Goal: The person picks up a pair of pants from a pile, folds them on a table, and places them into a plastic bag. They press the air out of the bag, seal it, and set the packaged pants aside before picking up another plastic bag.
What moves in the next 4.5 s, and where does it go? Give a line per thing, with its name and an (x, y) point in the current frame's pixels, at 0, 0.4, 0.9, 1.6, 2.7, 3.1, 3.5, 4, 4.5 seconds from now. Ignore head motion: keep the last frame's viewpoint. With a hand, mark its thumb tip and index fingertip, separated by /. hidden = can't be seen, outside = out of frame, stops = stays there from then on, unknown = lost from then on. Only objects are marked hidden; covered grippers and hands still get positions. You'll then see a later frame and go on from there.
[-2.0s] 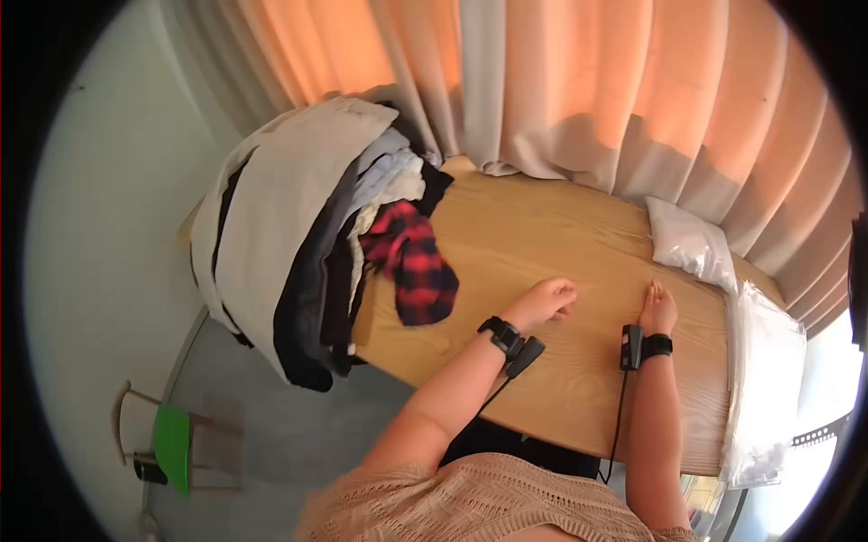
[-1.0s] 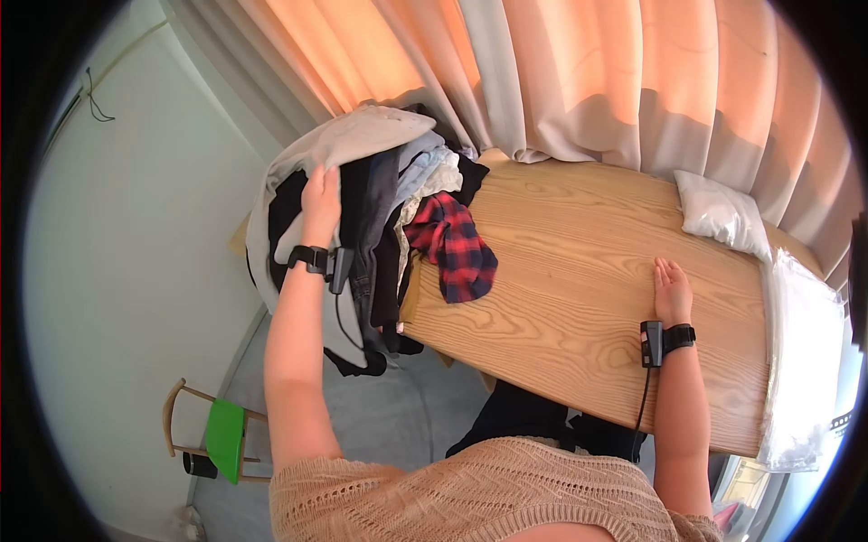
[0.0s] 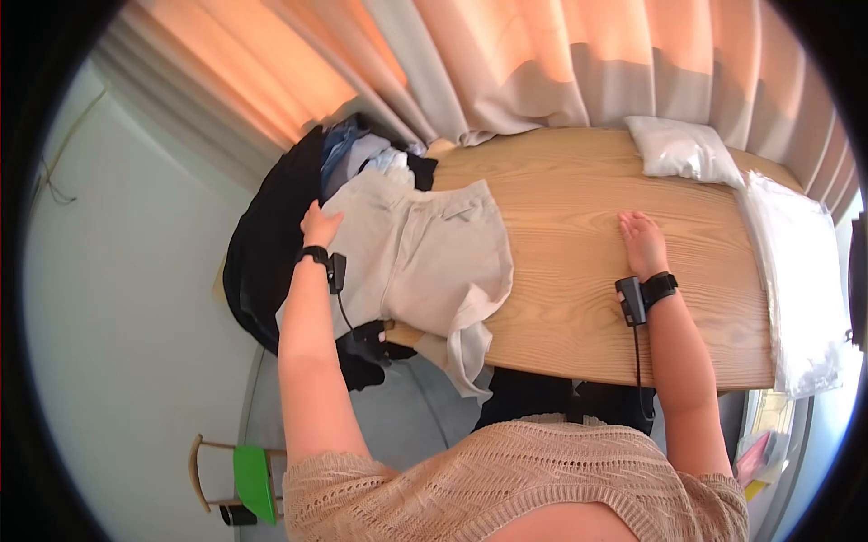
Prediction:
beige pants: (407, 257) (418, 256) (388, 380) (323, 404) (258, 386) (248, 372) (278, 392) (281, 388) (208, 363)
left hand: (341, 214)/(314, 200) (354, 219)/(349, 221) (283, 410)/(281, 392) (280, 430)/(276, 420) (237, 409)/(248, 410) (280, 386)/(258, 372) (278, 406)/(241, 390) (266, 396)/(254, 371) (159, 393)/(158, 384)
right hand: (633, 220)/(632, 209) (625, 214)/(624, 208) (477, 268)/(475, 227) (343, 318)/(334, 307) (267, 355)/(266, 360) (265, 381)/(264, 378) (276, 363)/(275, 364) (276, 325)/(272, 334) (378, 397)/(364, 348)

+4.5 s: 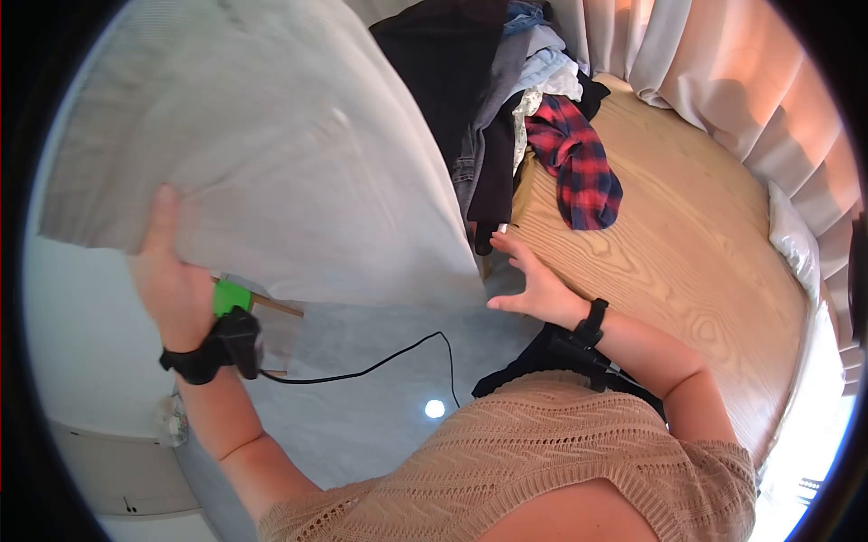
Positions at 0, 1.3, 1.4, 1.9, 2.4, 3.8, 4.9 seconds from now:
beige pants: (271, 169) (651, 279) (696, 245) (659, 264) (661, 270) (694, 281) (735, 307)
left hand: (170, 197)/(172, 182) (143, 120)/(154, 107) (227, 64)/(245, 55) (508, 121)/(506, 136) (628, 255)/(636, 229) (559, 238)/(593, 227) (678, 293)/(702, 284)
right hand: (491, 303)/(497, 237) (792, 392)/(797, 387) (816, 396)/(820, 386) (802, 397)/(798, 397) (767, 408)/(769, 411) (775, 407)/(770, 409) unknown

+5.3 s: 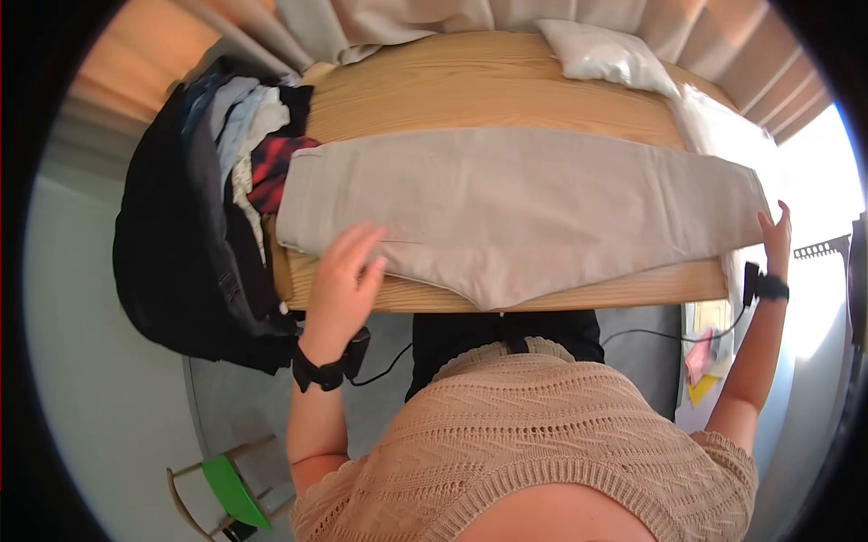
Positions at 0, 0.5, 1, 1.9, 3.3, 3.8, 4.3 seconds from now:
beige pants: (509, 210) (494, 207) (496, 208) (523, 206) (540, 220) (513, 226) (494, 222)
left hand: (377, 261)/(378, 233) (296, 218)/(294, 213) (337, 205)/(337, 178) (398, 269)/(421, 235) (415, 314)/(421, 263) stops
right hand: (763, 210)/(777, 198) (550, 311)/(553, 250) (549, 313)/(553, 251) (554, 304)/(560, 248) (746, 218)/(739, 214) (618, 255)/(618, 212) (643, 249)/(626, 214)

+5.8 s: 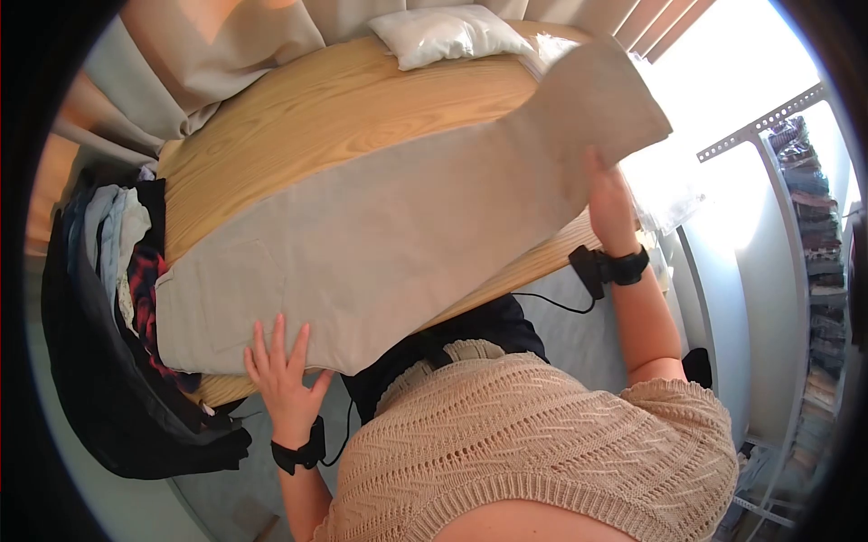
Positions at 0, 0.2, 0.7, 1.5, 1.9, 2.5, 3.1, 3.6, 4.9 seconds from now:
beige pants: (393, 244) (362, 249) (352, 254) (352, 254) (352, 246) (327, 261) (325, 269) (326, 256) (324, 258)
left hand: (323, 373)/(304, 326) (322, 373)/(305, 326) (323, 372)/(305, 328) (326, 374)/(303, 329) (325, 374)/(304, 331) (324, 371)/(302, 331) (317, 361)/(318, 334) (300, 325)/(297, 330) (304, 313)/(297, 326)
right hand: (574, 174)/(580, 146) (493, 236)/(461, 191) (492, 230)/(470, 185) (463, 267)/(443, 210) (417, 277)/(414, 220) (430, 257)/(424, 230) (429, 315)/(397, 288) (437, 275)/(426, 238) (479, 212)/(434, 196)

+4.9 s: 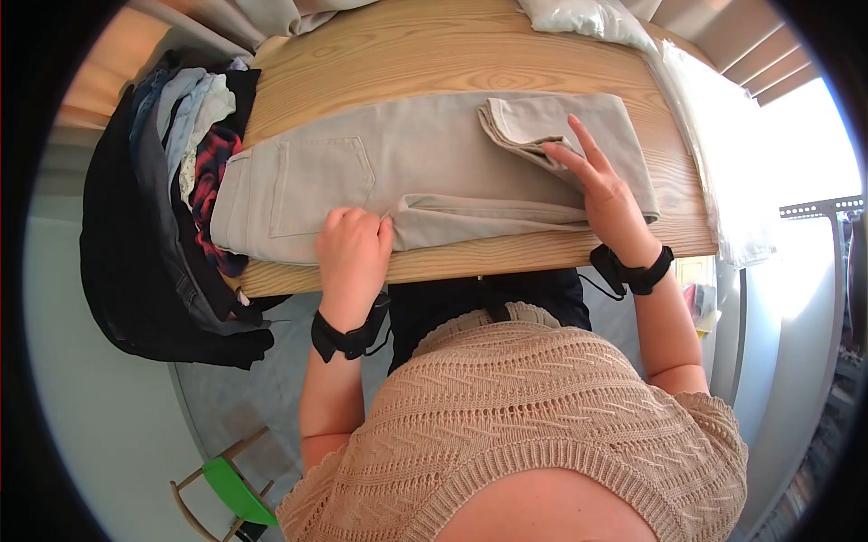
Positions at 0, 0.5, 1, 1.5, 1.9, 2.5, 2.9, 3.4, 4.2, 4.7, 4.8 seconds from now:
left hand: (387, 222)/(374, 233) (388, 221)/(375, 233) (380, 227)/(368, 232) (417, 246)/(419, 205) (445, 262)/(438, 212) (445, 263)/(436, 213) unknown
right hand: (593, 177)/(559, 146) (573, 209)/(569, 201) (553, 205)/(564, 206) (553, 203)/(567, 199) (570, 202)/(543, 183) (504, 237)/(500, 184) (509, 207)/(515, 170) (507, 204)/(494, 177) (592, 198)/(595, 161) (480, 246)/(465, 197) (479, 247)/(465, 197)

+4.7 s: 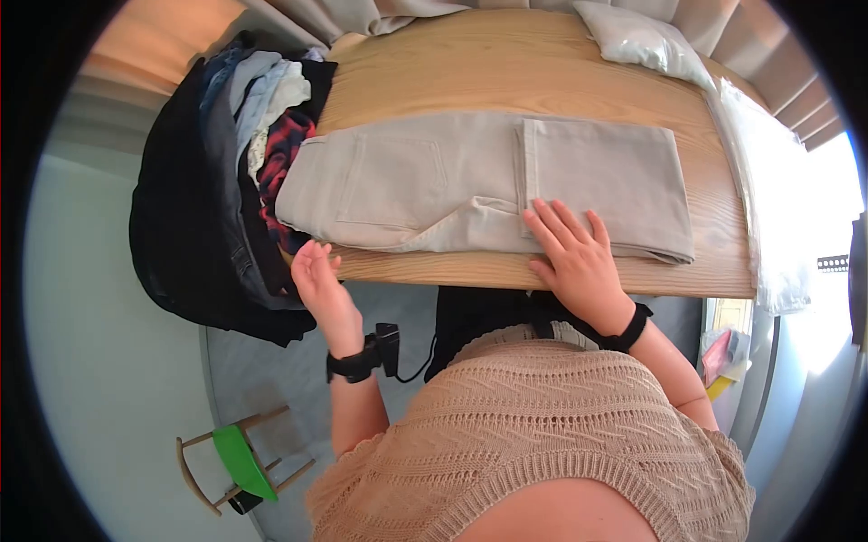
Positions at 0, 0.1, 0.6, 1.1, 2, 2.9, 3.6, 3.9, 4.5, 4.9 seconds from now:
beige pants: (481, 187) (482, 187) (500, 140) (607, 182) (598, 187) (591, 196) stops
clear plastic bag: hidden hidden hidden hidden hidden hidden (781, 198) (787, 178) (640, 172) (616, 178)
left hand: (337, 249)/(337, 236) (308, 243)/(316, 232) (452, 77)/(443, 61) (548, 246)/(602, 210) (505, 229)/(498, 179) (542, 246)/(569, 212) (544, 249)/(566, 212) (542, 245)/(563, 209) (546, 219)/(535, 161) (522, 161)/(534, 160)
right hand: (538, 261)/(531, 213) (538, 262)/(531, 213) (543, 264)/(545, 219) (540, 268)/(549, 236) (709, 192)/(690, 193) (693, 217)/(679, 227) (774, 245)/(774, 245) (811, 220)/(805, 216) (583, 261)/(569, 228) (704, 146)/(703, 140)

